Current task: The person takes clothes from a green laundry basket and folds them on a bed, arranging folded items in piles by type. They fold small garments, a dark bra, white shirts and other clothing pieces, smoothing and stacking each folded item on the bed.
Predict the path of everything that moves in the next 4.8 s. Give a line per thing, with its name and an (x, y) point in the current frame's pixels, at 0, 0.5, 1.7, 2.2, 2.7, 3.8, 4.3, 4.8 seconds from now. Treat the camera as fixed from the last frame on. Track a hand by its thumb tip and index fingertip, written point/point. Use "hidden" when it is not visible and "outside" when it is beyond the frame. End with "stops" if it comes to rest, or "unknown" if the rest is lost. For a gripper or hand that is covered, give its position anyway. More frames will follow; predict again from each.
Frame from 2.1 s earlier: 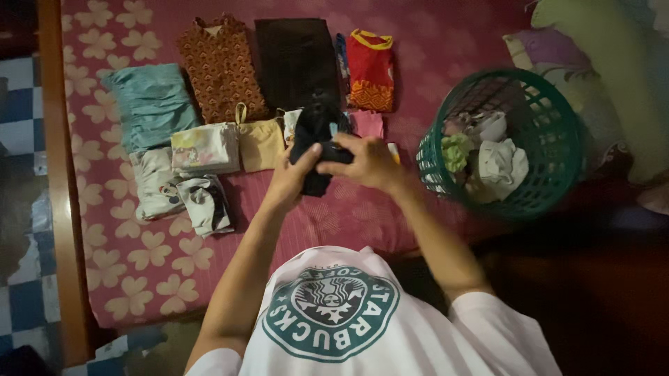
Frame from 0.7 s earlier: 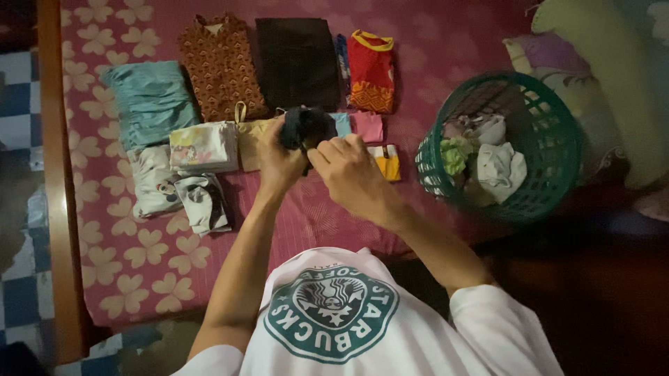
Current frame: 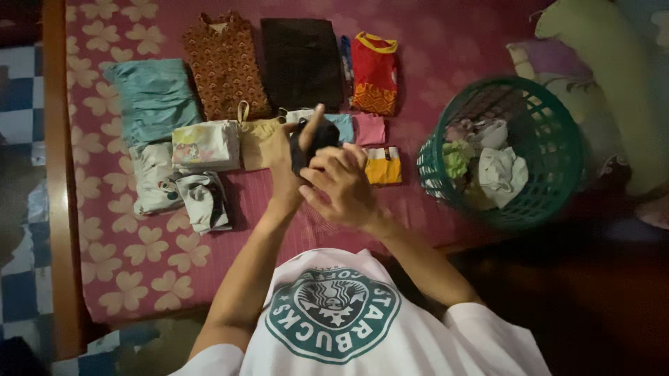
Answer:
black bra: (314, 144) (311, 117) (305, 142) (313, 145) (318, 146) (323, 156) (337, 159) (343, 164)
left hand: (318, 141)/(317, 112) (308, 138)/(296, 110) (313, 164)/(291, 105) (313, 166)/(305, 123) (325, 149)/(307, 127) (314, 151)/(331, 143) (337, 150)/(337, 141) (325, 149)/(333, 131)
right hand: (305, 190)/(308, 173) (310, 120)/(330, 87) (306, 191)/(304, 137) (378, 121)/(388, 111) (331, 172)/(340, 138) (329, 198)/(347, 176) (340, 173)/(354, 164) (330, 155)/(363, 138)

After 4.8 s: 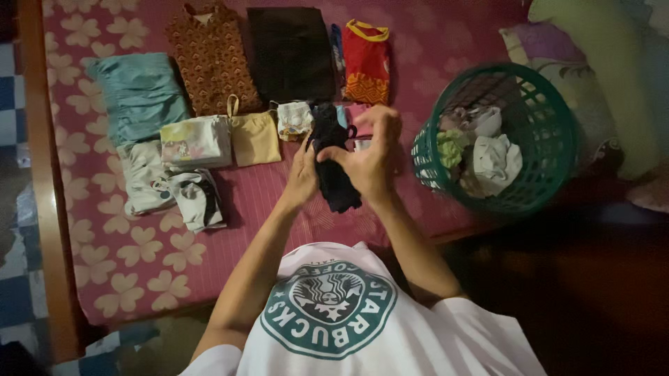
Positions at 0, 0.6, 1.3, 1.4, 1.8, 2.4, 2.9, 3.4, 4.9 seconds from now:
black bra: (333, 159) (322, 141) (331, 137) (334, 135) (348, 148) (343, 165) (348, 168) (333, 170) (343, 170)
white bra: (485, 120) (485, 120) (485, 120) (485, 120) (485, 120) (485, 120) (485, 120) (485, 120) (502, 119)
left hand: (314, 143)/(323, 124) (288, 155)/(311, 120) (348, 167)/(317, 128) (354, 168)/(320, 126) (355, 183)/(336, 136) (337, 213)/(320, 177) (311, 252)/(303, 235) (318, 246)/(311, 232) (387, 187)/(386, 173)
right hand: (319, 151)/(354, 131) (309, 165)/(329, 127) (354, 121)/(354, 117) (359, 122)/(360, 134) (366, 125)/(355, 134) (340, 173)/(344, 163) (348, 179)/(360, 170) (330, 188)/(351, 172) (529, 135)/(537, 122)

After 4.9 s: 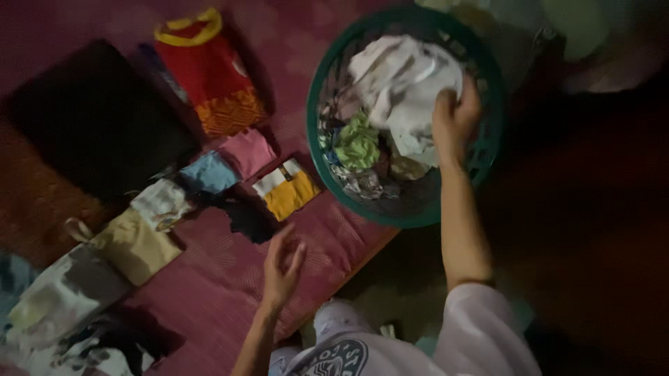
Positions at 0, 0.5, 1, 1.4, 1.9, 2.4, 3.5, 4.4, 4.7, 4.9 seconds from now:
white bra: (406, 84) (185, 325) (96, 327) outside (109, 375) (141, 311) outside (148, 339) (205, 282) (255, 288)
left hand: (302, 246)/(294, 225) (174, 283)/(137, 248) (120, 357)/(66, 313) outside outside/(66, 332) (70, 339)/(162, 280) outside outside/(130, 338) (198, 318)/(193, 280) (244, 299)/(243, 280)
right hand: (448, 95)/(452, 71) (182, 293)/(169, 259) (163, 314)/(124, 294) outside (161, 359)/(143, 309) outside/(145, 309) (254, 343)/(243, 322) (214, 347)/(193, 275) (238, 282)/(237, 241) (270, 288)/(267, 257)

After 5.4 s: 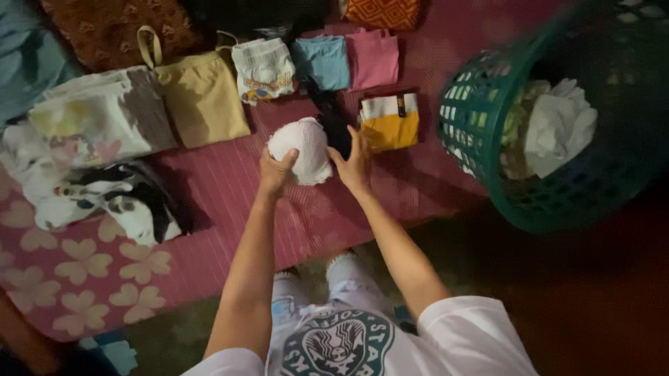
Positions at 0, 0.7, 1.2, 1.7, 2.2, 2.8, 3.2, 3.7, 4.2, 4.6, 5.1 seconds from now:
black bra: (334, 132) (359, 127) (310, 187) (266, 262) (254, 291) (268, 355) (287, 251) (319, 272) (322, 138) (316, 125) (330, 147)
white bra: (301, 149) (320, 128) (325, 103) stops
left hand: (295, 150)/(283, 141) (316, 126)/(274, 119) (314, 196)/(288, 166) (229, 242)/(217, 246) (140, 260)/(212, 212) (269, 344)/(282, 269) (88, 271)/(132, 199) (258, 207)/(272, 196) (322, 144)/(287, 114) (323, 131)/(284, 110) (331, 151)/(326, 142)
right hand: (328, 148)/(350, 125) (346, 145)/(379, 129) (331, 158)/(333, 176) (288, 204)/(281, 148) (289, 251)/(293, 199) (288, 356)/(256, 256) (329, 232)/(315, 189) (332, 249)/(323, 230) (335, 136)/(347, 119) (335, 128)/(354, 110) (331, 166)/(337, 104)

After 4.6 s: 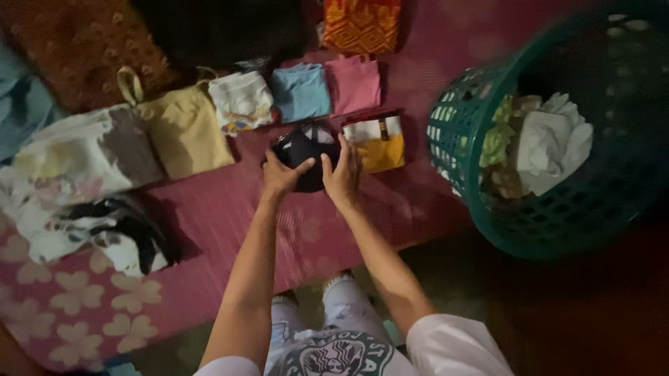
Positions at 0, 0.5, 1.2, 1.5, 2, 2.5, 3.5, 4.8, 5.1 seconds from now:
black bra: (304, 159) (318, 185) (298, 149) (313, 151) (333, 146) (343, 165) stops
white camisole top: (551, 146) (551, 146) (551, 146) (551, 146) (551, 146) (551, 146) (511, 299) (206, 373) (227, 306)
folded yellow and white underwear: (375, 143) (375, 143) (375, 143) (374, 145) (381, 135) (391, 143) stops
left hand: (312, 163)/(271, 142) (320, 185)/(315, 174) (311, 155)/(257, 137) (317, 156)/(264, 133) (333, 152)/(285, 129) (322, 169)/(273, 147) outside/(564, 270) outside outside/(88, 364)
right hand: (324, 158)/(342, 139) (320, 202)/(324, 138) (313, 171)/(317, 125) (345, 156)/(385, 141) (374, 141)/(402, 135) (494, 184)/(483, 190) outside/(631, 319) outside (366, 288)/(355, 286)

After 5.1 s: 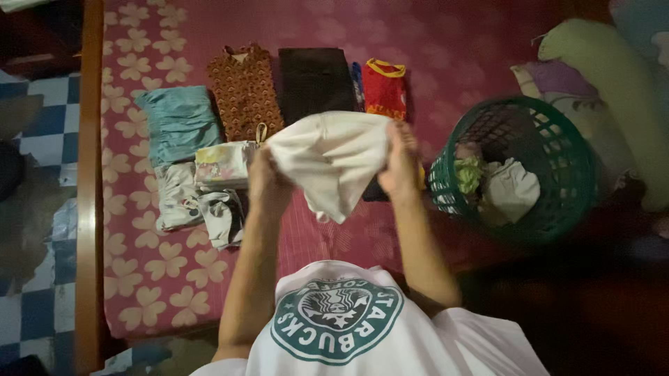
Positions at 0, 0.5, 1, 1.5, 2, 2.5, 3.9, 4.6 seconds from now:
white camisole top: (329, 159) (328, 166) (367, 183) (306, 168) (327, 178) (342, 171) (325, 133) (335, 151)
left hand: (272, 148)/(286, 148) (277, 128)/(289, 122) (397, 217)/(399, 212) (267, 137)/(272, 137) (286, 161)/(290, 145) (278, 154)/(291, 144) (287, 128)/(286, 127) (354, 157)/(356, 151)
right hand: (390, 127)/(386, 131) (404, 140)/(409, 130) (334, 152)/(318, 140) (394, 129)/(406, 134) (335, 152)/(324, 161) (457, 125)/(436, 123) (376, 144)/(404, 121) (354, 149)/(364, 136)

